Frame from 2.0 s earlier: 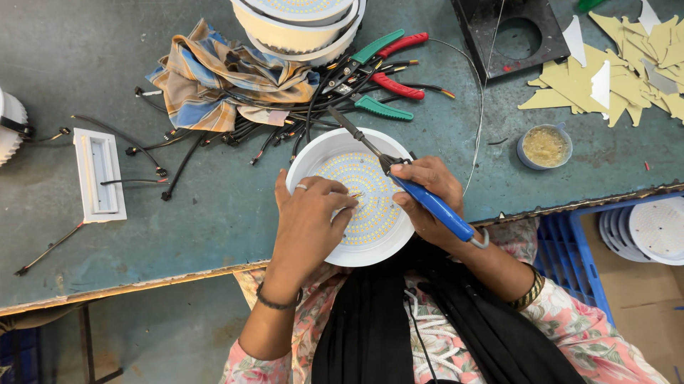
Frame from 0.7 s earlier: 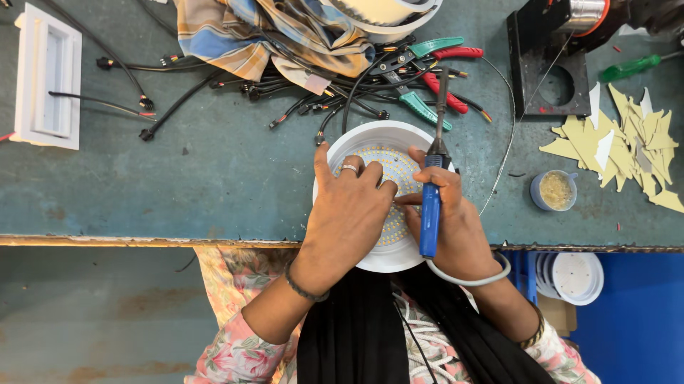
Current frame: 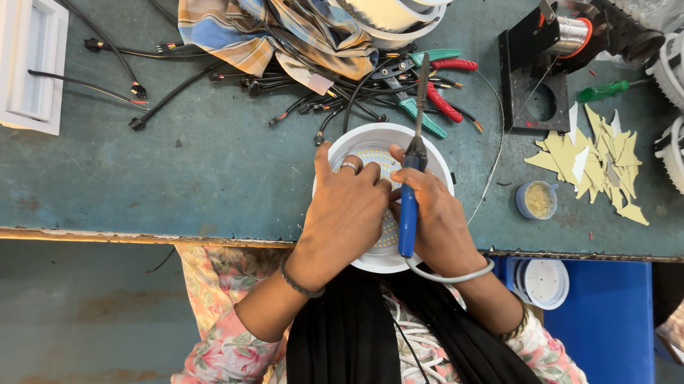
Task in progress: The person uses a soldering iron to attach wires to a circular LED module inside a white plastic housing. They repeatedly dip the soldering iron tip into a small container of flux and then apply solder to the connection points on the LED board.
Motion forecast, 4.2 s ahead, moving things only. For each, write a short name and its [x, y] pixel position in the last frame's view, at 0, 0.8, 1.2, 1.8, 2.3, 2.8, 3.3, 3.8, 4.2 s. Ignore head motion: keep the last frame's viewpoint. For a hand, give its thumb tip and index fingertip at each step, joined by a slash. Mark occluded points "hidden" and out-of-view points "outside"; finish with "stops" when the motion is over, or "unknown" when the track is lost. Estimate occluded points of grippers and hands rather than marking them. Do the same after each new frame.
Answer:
blue soldering iron: [413, 171] [593, 222] [562, 224] [502, 190] [465, 177] [457, 180] [457, 180] [545, 188] [587, 202]
round white LED housing: [383, 197] [374, 199] [353, 201] [375, 195] [387, 194] [388, 193] [388, 194] [384, 195] [373, 199]
small blue flux container: [537, 199] [537, 199] [537, 199] [438, 200] [413, 198] [407, 199] [407, 199] [470, 187] [518, 188]
left hand: [372, 202]/[375, 195] [372, 200]/[364, 198] [354, 206]/[353, 198] [371, 198]/[367, 196] [377, 196]/[375, 195] [376, 196]/[373, 192] [377, 197]/[375, 194] [375, 193]/[370, 196] [368, 196]/[360, 199]
right hand: [395, 208]/[401, 177] [505, 212]/[580, 207] [489, 222]/[555, 214] [428, 225]/[487, 193] [406, 224]/[448, 185] [402, 227]/[440, 187] [403, 227]/[440, 186] [456, 217]/[534, 187] [502, 206]/[570, 202]

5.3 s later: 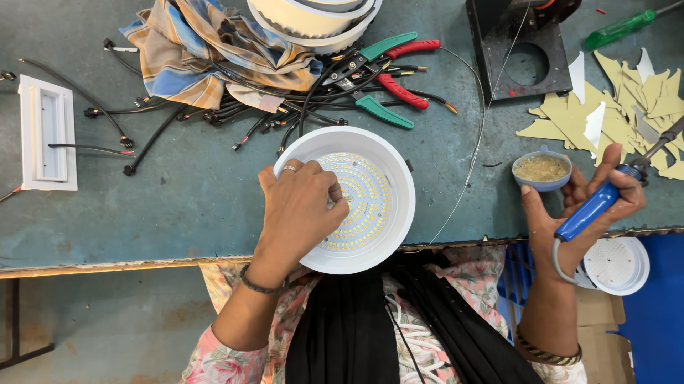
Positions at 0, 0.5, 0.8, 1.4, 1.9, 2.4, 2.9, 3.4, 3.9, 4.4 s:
blue soldering iron: [618, 183] [614, 184] [590, 210] [553, 197] [591, 212] [593, 226] [589, 215] [553, 242] [486, 233] [474, 231]
right hand: [524, 192]/[597, 186] [519, 194]/[598, 180] [558, 210]/[585, 195] [583, 191]/[555, 187] [638, 210]/[603, 201] [579, 208]/[568, 204] [581, 199]/[569, 195] [558, 237]/[551, 231] [470, 226]/[467, 223] [449, 224]/[452, 223]

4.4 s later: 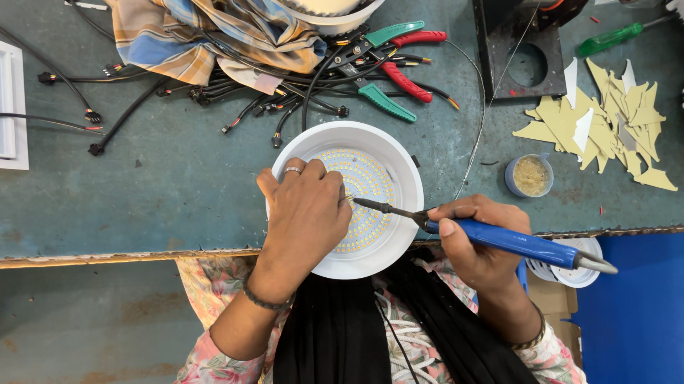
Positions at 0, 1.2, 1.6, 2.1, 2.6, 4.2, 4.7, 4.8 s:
blue soldering iron: [470, 228] [465, 222] [492, 220] [591, 211] [537, 191] [450, 197] [458, 193] [459, 195]
round white LED housing: [345, 199] [344, 201] [344, 201] [345, 202] [348, 203] hidden outside outside
left hand: [338, 197]/[333, 196] [339, 198]/[334, 196] [341, 200]/[335, 196] [338, 200]/[334, 199] [292, 182]/[273, 156] unknown
right hand: [446, 220]/[448, 220] [439, 211]/[436, 208] [472, 210]/[472, 206] [597, 219]/[604, 197] [536, 211]/[546, 192] [426, 204]/[442, 190] [437, 205]/[453, 190] [439, 206]/[454, 191]

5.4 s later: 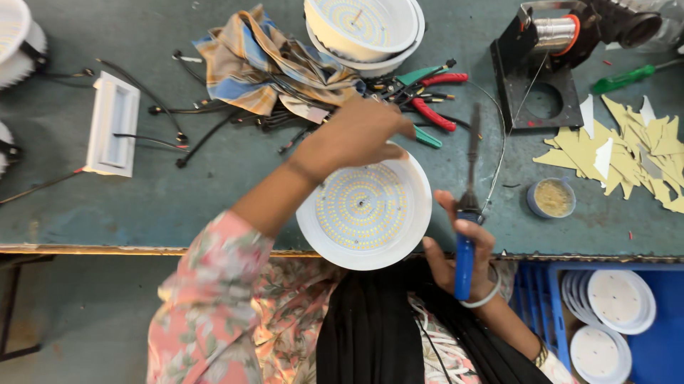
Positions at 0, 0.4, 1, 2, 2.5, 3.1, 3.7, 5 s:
blue soldering iron: [467, 219] [447, 208] [450, 223] [434, 221] [435, 219] [433, 223] stops
round white LED housing: [363, 205] [362, 211] [364, 237] [352, 218] stops
left hand: [406, 155]/[410, 136] [363, 233]/[353, 203] [368, 228]/[365, 227] [376, 198]/[358, 203] [354, 205]/[350, 198] [350, 213]/[348, 211] [354, 209]/[349, 205] [357, 224]/[361, 219]
right hand: [427, 240]/[457, 223] [408, 239]/[436, 216] [412, 250]/[441, 233] [414, 238]/[428, 224] [413, 237]/[430, 221] [410, 239]/[428, 226] [410, 239]/[429, 226] [409, 242]/[428, 232]

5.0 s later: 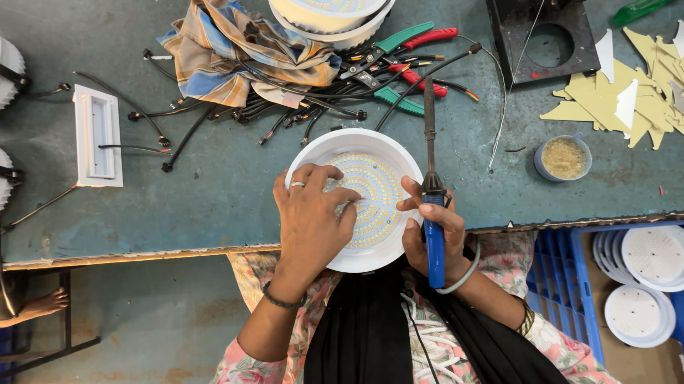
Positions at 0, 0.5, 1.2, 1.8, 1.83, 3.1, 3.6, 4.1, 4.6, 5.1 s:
blue soldering iron: [433, 202] [451, 191] [403, 164] [411, 158] [412, 158] [503, 160] [422, 155] [423, 155] [417, 160] [424, 155]
round white LED housing: [356, 201] [358, 200] [363, 195] [367, 195] [367, 195] [359, 200] [372, 194] stops
small blue flux container: [563, 159] [563, 159] [563, 159] [563, 159] [563, 159] [449, 195] [397, 189] [397, 190] [394, 193] [399, 188]
left hand: [352, 206]/[356, 201] [362, 203]/[358, 200] [372, 197]/[369, 192] [375, 197]/[371, 194] [374, 197]/[370, 193] [364, 205]/[359, 198] [371, 197]/[366, 192] stops
right hand: [409, 220]/[426, 207] [413, 212]/[435, 201] [403, 204]/[388, 169] [405, 201]/[398, 158] [406, 201]/[399, 158] [441, 223]/[487, 169] [403, 218]/[402, 168] [401, 217]/[404, 167] [398, 220]/[399, 170] [401, 215]/[406, 166]

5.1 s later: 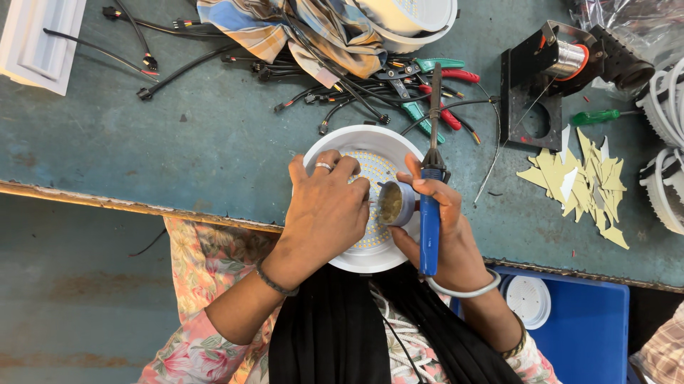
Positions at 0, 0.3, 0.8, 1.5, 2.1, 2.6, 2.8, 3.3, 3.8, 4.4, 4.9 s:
blue soldering iron: [432, 180] [425, 186] [434, 184] [438, 180] [427, 182] [412, 186] [410, 186] [519, 185] [570, 212] [562, 227] [558, 225]
round white LED housing: [367, 198] [365, 199] [365, 198] [367, 201] [368, 202] [367, 202] [369, 202] [364, 203] [352, 204] [340, 203] [334, 202]
small blue flux container: [397, 203] [392, 210] [398, 208] [398, 205] [397, 208] [394, 212] [394, 213] [459, 204] [506, 211] [504, 221] [500, 221]
left hand: [363, 199]/[358, 193] [362, 199]/[359, 192] [364, 200]/[359, 194] [362, 205]/[362, 202] [356, 199]/[360, 203] [364, 201]/[362, 202] [362, 199]/[363, 200] [363, 203]/[356, 200] [345, 204]/[347, 201] [334, 206]/[332, 206] [327, 207]/[326, 205]
right hand: [387, 228]/[419, 186] [389, 236]/[412, 193] [392, 234]/[423, 192] [394, 230]/[426, 188] [401, 233]/[417, 190] [405, 239]/[401, 193] [405, 239]/[400, 193] [452, 237]/[512, 183] [490, 229]/[563, 212] [485, 238]/[554, 226] [480, 235]/[551, 223]

